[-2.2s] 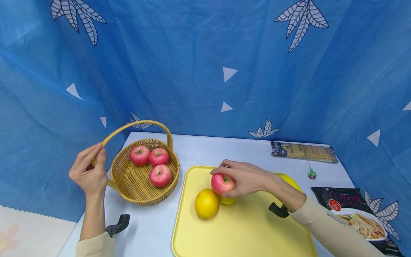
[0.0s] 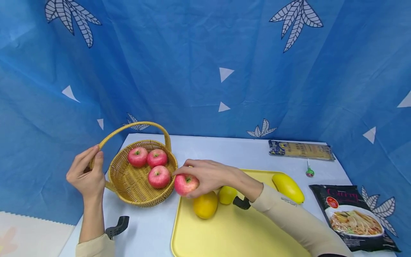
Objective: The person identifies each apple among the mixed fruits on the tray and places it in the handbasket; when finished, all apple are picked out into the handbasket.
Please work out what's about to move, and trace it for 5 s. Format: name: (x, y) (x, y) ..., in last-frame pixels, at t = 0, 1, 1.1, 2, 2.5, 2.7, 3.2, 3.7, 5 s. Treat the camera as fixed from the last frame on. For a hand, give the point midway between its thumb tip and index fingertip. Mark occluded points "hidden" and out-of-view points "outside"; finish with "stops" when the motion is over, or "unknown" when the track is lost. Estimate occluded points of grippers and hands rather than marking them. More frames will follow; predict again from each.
red apple: (186, 184) (174, 187) (173, 187) (163, 187) (155, 188) (151, 190) (144, 189) (143, 189) (146, 190)
right hand: (177, 189) (166, 191) (165, 190) (154, 191) (146, 193) (142, 194) (136, 194) (134, 194) (138, 194)

